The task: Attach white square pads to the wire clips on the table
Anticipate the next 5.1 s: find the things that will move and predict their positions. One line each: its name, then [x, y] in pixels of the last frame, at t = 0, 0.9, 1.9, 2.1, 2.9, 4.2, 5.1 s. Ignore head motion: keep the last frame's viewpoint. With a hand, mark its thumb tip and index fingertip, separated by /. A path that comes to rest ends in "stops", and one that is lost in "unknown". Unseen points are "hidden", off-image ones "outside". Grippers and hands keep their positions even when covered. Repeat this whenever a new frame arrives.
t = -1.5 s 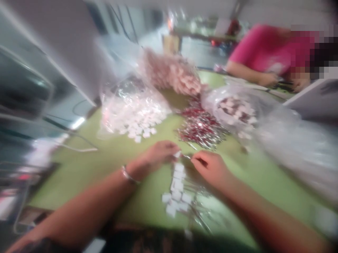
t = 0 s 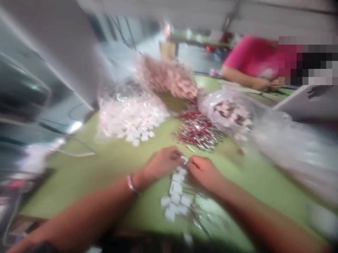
white square pad: [184, 160] [178, 162] [178, 162] [178, 162] hidden hidden hidden
white square pad: hidden [158, 139] [171, 142] [173, 145] [180, 159] [179, 164] [179, 164]
metal wire clip: hidden hidden [179, 149] [179, 150] [185, 161] hidden hidden
white square pad: hidden hidden hidden hidden hidden [170, 145] [177, 151]
left hand: [185, 161]/[182, 160] [159, 141]/[159, 137] [172, 144]/[173, 140] [173, 145]/[175, 143] [178, 166]/[182, 145] [171, 142]/[171, 142] [178, 152]/[177, 150]
right hand: [188, 164]/[192, 172] [182, 143]/[183, 145] [185, 152]/[182, 156] [185, 153]/[182, 156] [188, 163]/[189, 171] [185, 153]/[184, 155] [186, 154]/[187, 159]

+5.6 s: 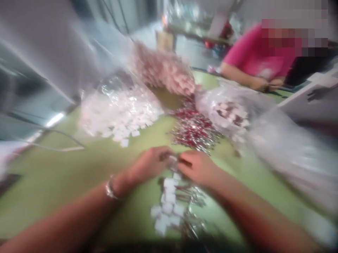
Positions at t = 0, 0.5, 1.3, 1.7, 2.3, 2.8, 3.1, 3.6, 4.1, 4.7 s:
white square pad: [173, 159] [166, 182] stops
metal wire clip: [179, 161] [182, 177] [182, 177] [182, 177] hidden hidden hidden hidden hidden hidden
white square pad: hidden hidden hidden [165, 147] [168, 149] [169, 151] [173, 155] [176, 166] [176, 178] [176, 178]
metal wire clip: hidden hidden hidden [184, 145] [176, 151] [176, 151] [178, 154] [187, 170] [189, 176] hidden
left hand: [174, 159]/[175, 159] [161, 150]/[160, 155] [148, 136]/[149, 137] [166, 145]/[165, 142] [169, 147]/[170, 145] [169, 148]/[170, 147] [173, 156]/[173, 153] [177, 169]/[179, 167] [146, 135]/[148, 135] [167, 148]/[168, 143]
right hand: [181, 158]/[183, 164] [196, 139]/[193, 138] [196, 137]/[190, 138] [191, 144]/[187, 146] [182, 153]/[179, 157] [184, 154]/[180, 156] [183, 154]/[181, 159] [190, 142]/[191, 148] [201, 131]/[199, 134] [181, 153]/[180, 160]

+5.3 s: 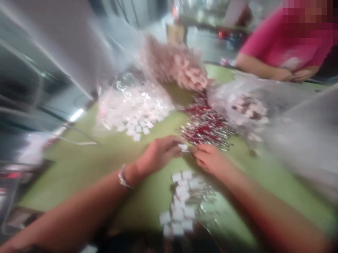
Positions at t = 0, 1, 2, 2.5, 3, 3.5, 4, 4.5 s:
white square pad: [183, 148] [184, 151] [178, 168] stops
white square pad: hidden hidden [158, 133] [177, 148] [180, 147] [184, 153] [179, 161] [177, 161]
metal wire clip: hidden hidden hidden hidden [191, 146] [190, 153] hidden hidden
left hand: [181, 148]/[182, 144] [185, 151]/[183, 151] [159, 133]/[159, 134] [178, 147]/[177, 145] [182, 147]/[183, 144] [184, 154]/[185, 151] [168, 138]/[170, 132] [166, 139]/[167, 134]
right hand: [191, 153]/[197, 159] [187, 156]/[189, 163] [213, 134]/[212, 136] [209, 136]/[208, 138] [200, 145]/[197, 148] [194, 154]/[193, 158] [188, 161]/[188, 166] [208, 138]/[209, 141]

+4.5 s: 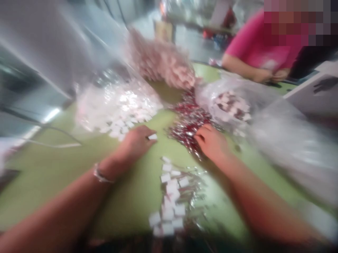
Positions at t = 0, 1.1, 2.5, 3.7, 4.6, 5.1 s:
white square pad: [153, 137] [167, 148] [172, 151] [172, 151] [172, 150] [163, 138]
metal wire clip: hidden [171, 158] [178, 153] [178, 152] [177, 152] [173, 148]
left hand: [154, 138]/[155, 134] [169, 144]/[169, 143] [173, 153]/[174, 149] [174, 149]/[174, 149] [173, 149]/[172, 148] [166, 140]/[164, 139]
right hand: [197, 135]/[197, 139] [174, 160]/[174, 164] [178, 156]/[182, 165] [176, 154]/[182, 163] [178, 154]/[183, 162] [179, 153]/[184, 161]

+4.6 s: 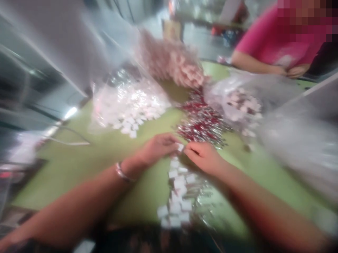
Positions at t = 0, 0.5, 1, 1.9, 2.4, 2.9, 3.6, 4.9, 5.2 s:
white square pad: [180, 147] [171, 134] [177, 142] [179, 145] [178, 146] [180, 147] [176, 162] stops
metal wire clip: [185, 149] [182, 145] [182, 146] [184, 149] [183, 150] [184, 149] [189, 159] hidden hidden
left hand: [181, 146]/[180, 145] [174, 137]/[173, 136] [179, 140]/[178, 140] [179, 144]/[179, 142] [178, 144]/[179, 142] [181, 146]/[180, 146] [172, 145]/[167, 152] [178, 144]/[178, 141] [178, 147]/[180, 143]
right hand: [186, 151]/[191, 159] [187, 150]/[192, 158] [187, 150]/[189, 157] [187, 152]/[188, 159] [187, 153]/[188, 160] [185, 151]/[187, 158] [209, 134]/[211, 134] [192, 146]/[187, 148] [189, 152]/[189, 159]

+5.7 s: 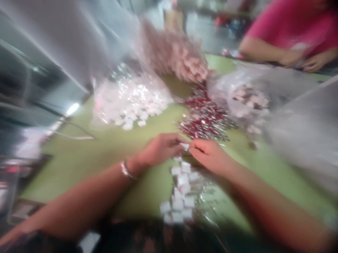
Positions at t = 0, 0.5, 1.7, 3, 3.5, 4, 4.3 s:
white square pad: [185, 146] hidden [181, 161] [181, 161] [181, 161] hidden hidden
metal wire clip: [190, 148] hidden [194, 163] hidden hidden hidden hidden
white square pad: hidden hidden [173, 133] [180, 143] [182, 149] [173, 160] [173, 160]
metal wire clip: hidden hidden hidden [188, 142] [187, 150] hidden hidden
white square pad: hidden hidden hidden hidden hidden [147, 119] [153, 124]
left hand: [185, 148]/[188, 145] [145, 124]/[143, 126] [177, 135]/[177, 134] [181, 140]/[182, 142] [183, 148]/[184, 149] [149, 119]/[147, 120] [155, 126]/[156, 123]
right hand: [190, 149]/[193, 158] [190, 159]/[187, 162] [211, 128]/[209, 131] [198, 144]/[198, 150] [189, 150]/[190, 156] [190, 151]/[190, 157] [215, 128]/[214, 130]

